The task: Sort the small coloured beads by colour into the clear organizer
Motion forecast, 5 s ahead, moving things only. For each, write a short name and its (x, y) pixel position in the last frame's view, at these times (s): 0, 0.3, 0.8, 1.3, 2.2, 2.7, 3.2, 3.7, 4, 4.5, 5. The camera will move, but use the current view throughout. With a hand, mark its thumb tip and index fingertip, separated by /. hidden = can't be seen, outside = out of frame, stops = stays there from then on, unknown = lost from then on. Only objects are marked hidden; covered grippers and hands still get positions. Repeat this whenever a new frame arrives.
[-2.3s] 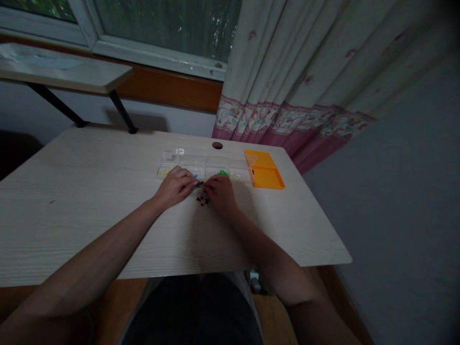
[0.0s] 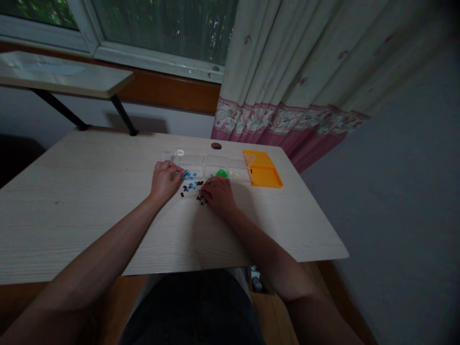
small blue bead: hidden (202, 189) (204, 186) (201, 184) (185, 170) hidden hidden hidden hidden hidden hidden
small blue bead: hidden hidden hidden hidden hidden (199, 190) (204, 185) (203, 183) (201, 183) (194, 176) (182, 168)
left hand: (184, 171)/(183, 171) (183, 171)/(183, 170) (192, 179)/(195, 174) (198, 186)/(201, 183) (184, 170)/(183, 172) (184, 171)/(183, 172) (181, 170)/(181, 168) (195, 183)/(198, 177) (200, 187)/(202, 182) (193, 178)/(193, 177) (181, 168)/(181, 171)
right hand: (202, 191)/(201, 191) (203, 189)/(202, 189) (205, 185)/(204, 187) (205, 184)/(202, 186) (200, 193)/(195, 188) (201, 191)/(198, 189) (204, 186)/(203, 186) (206, 182)/(204, 184) (203, 183)/(202, 185) (205, 183)/(200, 182) (198, 194)/(192, 184)

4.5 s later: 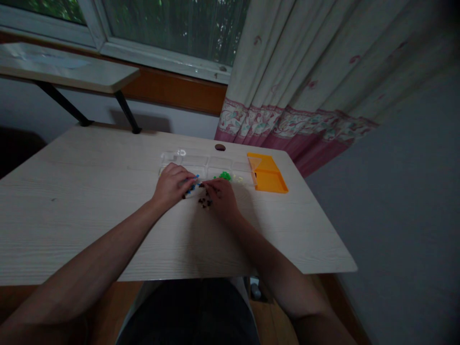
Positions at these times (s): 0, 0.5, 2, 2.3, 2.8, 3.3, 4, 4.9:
small blue bead: (197, 177) (185, 169) hidden hidden hidden hidden hidden hidden
small blue bead: hidden hidden (203, 186) (204, 184) (196, 178) (190, 174) hidden hidden
left hand: (195, 180)/(195, 179) (184, 169)/(184, 171) (183, 170)/(185, 167) (195, 181)/(198, 178) (195, 180)/(194, 180) (190, 174)/(188, 176) (188, 173)/(187, 174) (192, 177)/(194, 175)
right hand: (207, 186)/(202, 184) (200, 197)/(194, 186) (203, 187)/(202, 188) (205, 186)/(204, 187) (207, 188)/(202, 184) (200, 195)/(196, 187) (200, 195)/(198, 194) (203, 187)/(202, 187)

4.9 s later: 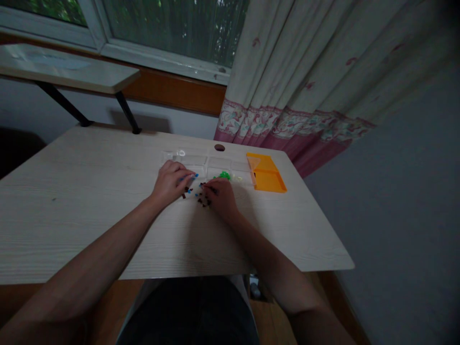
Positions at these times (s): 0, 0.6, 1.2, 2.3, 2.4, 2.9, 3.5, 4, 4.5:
small blue bead: (202, 187) (201, 184) (186, 170) hidden hidden hidden hidden hidden hidden
small blue bead: hidden hidden hidden (203, 183) (203, 184) (201, 184) (185, 168) hidden hidden
left hand: (192, 177)/(194, 175) (199, 186)/(198, 185) (185, 171)/(183, 173) (199, 187)/(204, 184) (200, 188)/(204, 184) (198, 185)/(199, 183) (184, 168)/(184, 170) stops
right hand: (203, 186)/(202, 187) (203, 187)/(201, 187) (199, 195)/(198, 194) (204, 185)/(203, 186) (204, 184)/(204, 186) (204, 184)/(202, 186) (198, 197)/(194, 195) stops

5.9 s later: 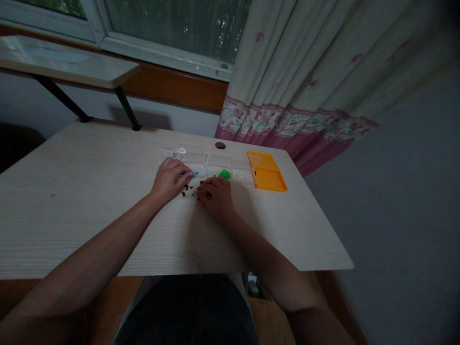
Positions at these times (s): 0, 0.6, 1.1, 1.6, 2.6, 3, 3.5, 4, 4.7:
small blue bead: (193, 194) (194, 193) (201, 185) (204, 183) (190, 171) hidden hidden hidden hidden
left hand: (192, 174)/(192, 173) (185, 169)/(184, 169) (189, 173)/(192, 170) (199, 187)/(205, 184) (188, 172)/(190, 171) (189, 173)/(191, 172) (181, 168)/(183, 166) (182, 168)/(183, 166) (193, 180)/(197, 177)
right hand: (198, 191)/(198, 189) (196, 195)/(194, 194) (202, 186)/(201, 186) (205, 185)/(203, 187) (216, 192)/(214, 191) stops

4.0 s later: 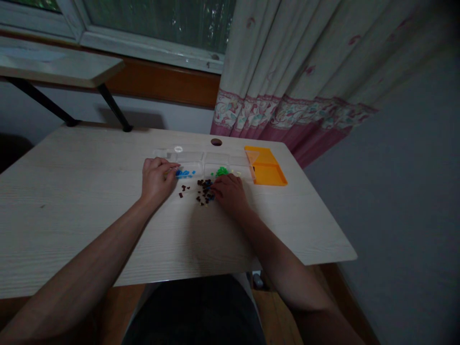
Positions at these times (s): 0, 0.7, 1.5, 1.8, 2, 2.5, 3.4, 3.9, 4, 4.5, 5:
small blue bead: hidden (211, 188) (201, 189) (200, 188) (194, 180) (181, 170) hidden hidden hidden hidden hidden
small blue bead: hidden hidden hidden hidden hidden hidden (208, 187) (204, 187) (203, 186) (203, 187) (184, 170)
left hand: (177, 168)/(179, 166) (189, 180)/(193, 177) (198, 190)/(201, 192) (198, 189)/(198, 192) (191, 182)/(192, 184) (180, 170)/(179, 172) (178, 169)/(181, 167) (199, 189)/(203, 185) (199, 189)/(202, 184) (199, 189)/(201, 188) (182, 170)/(184, 171)
right hand: (212, 190)/(210, 189) (213, 189)/(210, 189) (205, 192)/(201, 191) (206, 190)/(202, 190) (215, 184)/(210, 182) (212, 188)/(209, 186) (210, 187)/(209, 187) (206, 187)/(204, 187) (205, 187)/(203, 187) (204, 187)/(202, 188) (215, 196)/(214, 196)

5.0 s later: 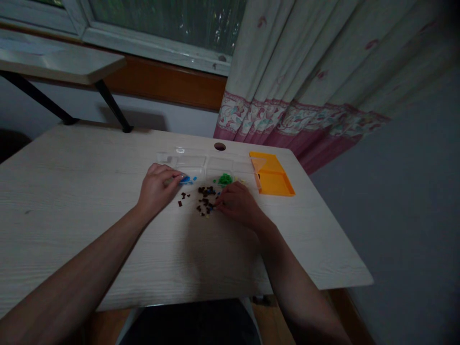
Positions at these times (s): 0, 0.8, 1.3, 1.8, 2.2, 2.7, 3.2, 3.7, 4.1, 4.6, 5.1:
small blue bead: hidden (211, 205) (214, 194) (208, 192) (204, 193) (195, 184) (190, 179) hidden hidden hidden hidden
left hand: (183, 177)/(184, 177) (179, 174)/(180, 175) (179, 174)/(181, 172) (199, 196)/(203, 189) (200, 198)/(204, 194) (193, 186)/(194, 185) (188, 180)/(187, 180) (189, 180)/(189, 180) (187, 179)/(187, 179) (185, 178)/(185, 177) (180, 174)/(180, 172)
right hand: (217, 206)/(216, 205) (214, 206)/(210, 207) (214, 195)/(211, 196) (209, 192)/(207, 195) (206, 193)/(204, 199) (219, 189)/(213, 186) (216, 193)/(212, 191) (213, 195)/(210, 192) stops

